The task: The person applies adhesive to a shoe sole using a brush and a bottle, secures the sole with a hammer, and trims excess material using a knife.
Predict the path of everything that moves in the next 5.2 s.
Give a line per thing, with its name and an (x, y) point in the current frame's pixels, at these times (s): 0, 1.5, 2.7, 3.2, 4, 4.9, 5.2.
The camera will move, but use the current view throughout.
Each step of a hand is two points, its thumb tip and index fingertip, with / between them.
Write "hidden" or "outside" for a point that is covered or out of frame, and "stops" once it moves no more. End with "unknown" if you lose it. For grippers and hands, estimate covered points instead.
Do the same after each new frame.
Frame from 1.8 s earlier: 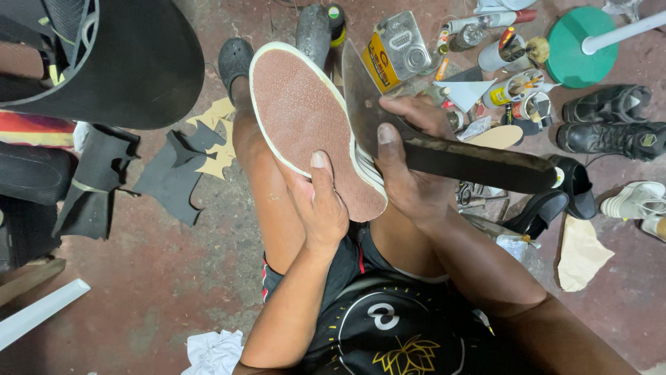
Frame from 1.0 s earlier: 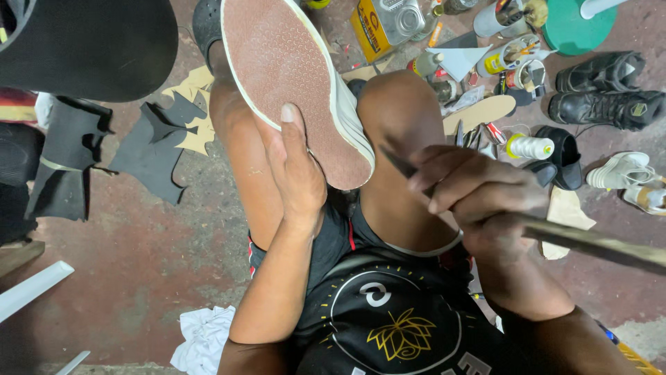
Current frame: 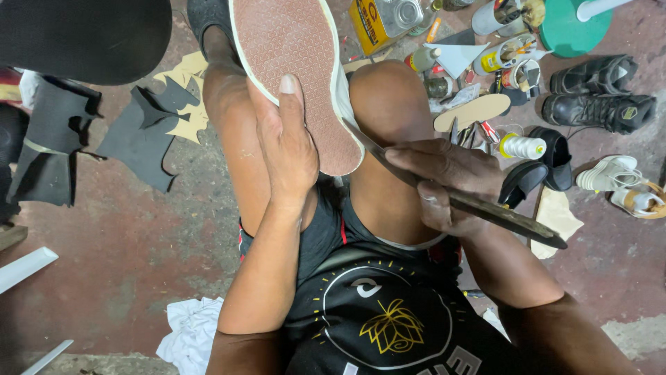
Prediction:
white sneaker with brown sole: (299, 67) (294, 70) (301, 65) (299, 67) (294, 72) (283, 72) (284, 68)
large curved knife with dark handle: (453, 196) (427, 193) (415, 170) (415, 162) (448, 156) (465, 173) (466, 135)
left hand: (284, 82)/(278, 53) (282, 83)/(268, 54) (286, 79)/(261, 44) (285, 86)/(262, 53) (278, 95)/(259, 56) (274, 100)/(246, 62) (269, 105)/(247, 62)
right hand: (423, 176)/(401, 151) (394, 170)/(388, 156) (370, 143)/(370, 126) (373, 138)/(368, 120) (393, 137)/(390, 116) (415, 154)/(407, 135) (444, 115)/(419, 96)

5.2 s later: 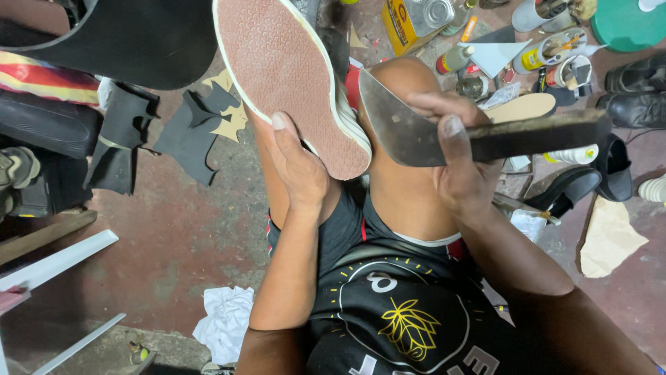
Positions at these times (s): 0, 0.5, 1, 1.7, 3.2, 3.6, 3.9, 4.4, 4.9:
white sneaker with brown sole: (293, 81) (285, 82) (297, 84) (258, 71) (361, 180) (361, 174) (365, 178) stops
large curved knife with dark handle: (468, 143) (457, 167) (432, 178) (516, 177) (419, 103) (535, 103) (460, 149) (441, 146) (440, 151)
left hand: (278, 116)/(261, 77) (269, 108)/(262, 75) (283, 102)/(274, 84) (229, 108)/(232, 80) (337, 130)/(341, 89) (330, 127)/(341, 102) (341, 126)/(350, 104) stops
right hand: (444, 123)/(421, 104) (437, 147)/(409, 134) (402, 156)/(387, 137) (483, 157)/(456, 157) (368, 160)/(383, 136) (534, 74)/(460, 62) (426, 126)/(419, 98) (400, 134)/(406, 99) (400, 134)/(404, 103)

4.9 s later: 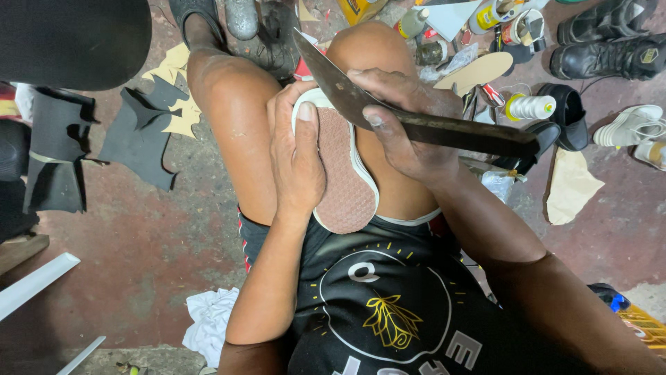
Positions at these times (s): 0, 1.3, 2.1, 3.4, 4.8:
large curved knife with dark handle: (408, 124) (403, 141) (405, 147) (410, 138) (401, 132)
right hand: (364, 112)/(364, 77) (361, 120)/(363, 93) (366, 127)/(364, 100) (377, 113)/(369, 80) (362, 107)/(353, 73)

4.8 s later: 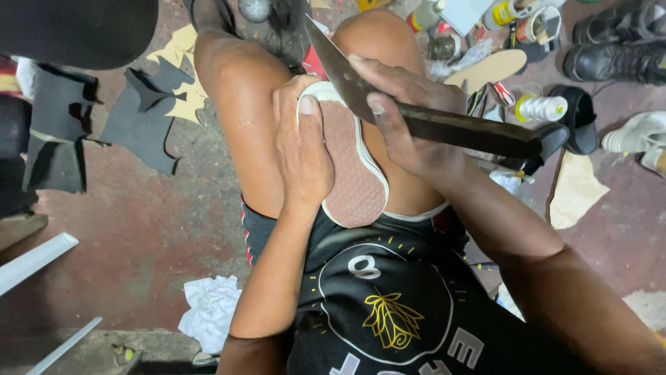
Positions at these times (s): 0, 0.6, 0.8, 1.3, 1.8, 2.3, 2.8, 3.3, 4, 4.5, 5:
white sneaker with brown sole: (343, 155) (339, 151) (340, 150) (339, 149) (340, 148) (335, 147) (338, 146) (337, 147) (335, 146) (333, 146) (339, 148)
large curved knife with dark handle: (411, 119) (411, 107) (411, 107) (409, 113) (405, 118) (415, 130) (411, 126) (414, 126) (406, 132) (402, 140) (392, 128)
left hand: (303, 96)/(316, 77) (299, 97)/(312, 75) (301, 97)/(314, 74) (302, 96)/(314, 74) (303, 95)/(314, 71) (295, 93)/(308, 71) (296, 90)/(309, 70) (294, 91)/(307, 70) (291, 91)/(305, 70) (293, 91)/(303, 71) (297, 92)/(306, 71)
right hand: (371, 92)/(363, 56) (371, 82)/(362, 44) (369, 82)/(360, 45) (370, 88)/(362, 49) (366, 94)/(359, 57) (377, 106)/(371, 77) (376, 101)/(372, 61) (378, 97)/(375, 57) (372, 105)/(369, 66) (365, 116)/(360, 80) (354, 96)/(348, 61)

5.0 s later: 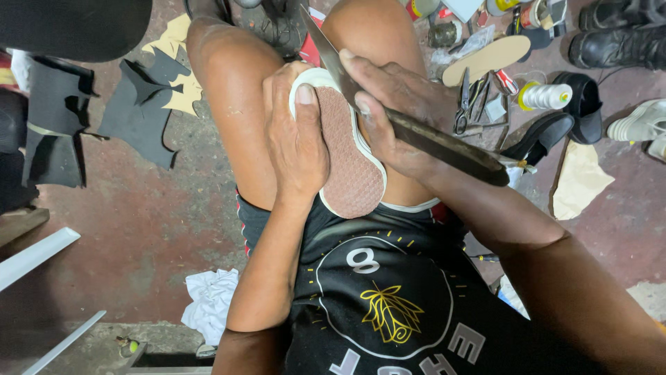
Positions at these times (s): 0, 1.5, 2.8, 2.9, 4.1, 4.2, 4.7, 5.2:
white sneaker with brown sole: (340, 144) (322, 148) (333, 151) (330, 151) (340, 156) (339, 154) (326, 160) (331, 169)
large curved knife with dark handle: (395, 125) (407, 113) (407, 128) (406, 127) (392, 139) (393, 138) (437, 110) (416, 137)
left hand: (299, 86)/(308, 64) (269, 97)/(288, 72) (288, 100)/(306, 76) (288, 101)/(310, 78) (300, 106)/(310, 80) (299, 104)/(309, 81) (280, 119)/(298, 85) (275, 125)/(294, 88)
right hand: (357, 91)/(352, 55) (383, 91)/(359, 59) (359, 128)/(350, 89) (359, 137)/(346, 104) (348, 120)/(343, 84) (355, 124)/(349, 92) (407, 83)/(384, 43) (382, 111)/(365, 75)

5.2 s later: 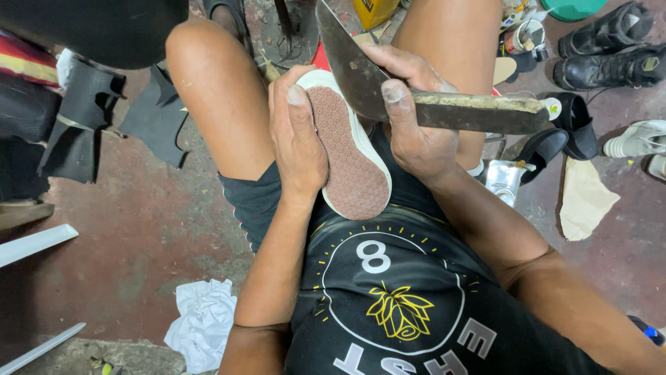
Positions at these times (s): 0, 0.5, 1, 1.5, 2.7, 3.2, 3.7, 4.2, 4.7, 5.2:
white sneaker with brown sole: (339, 145) (340, 142) (338, 136) (339, 136) (351, 142) (348, 141) (355, 141) (353, 145) (326, 137) (260, 95)
large curved knife with dark handle: (419, 108) (406, 122) (420, 99) (419, 102) (422, 101) (425, 109) (458, 90) (449, 102) (528, 51) (586, 74)
left hand: (292, 95)/(309, 70) (294, 90)/(306, 67) (295, 92)/(311, 74) (291, 93)/(310, 76) (313, 100)/(324, 79) (307, 100)/(322, 78) (369, 125)/(329, 75) (377, 127)/(342, 71) (279, 74)/(311, 69) (188, 10)/outside
right hand: (390, 81)/(375, 52) (372, 92)/(365, 60) (395, 75)/(377, 47) (393, 76)/(377, 56) (388, 83)/(381, 55) (390, 94)/(377, 58) (432, 75)/(408, 56) (417, 91)/(402, 56) (546, 25)/(486, 18) (579, 62)/(555, 66)

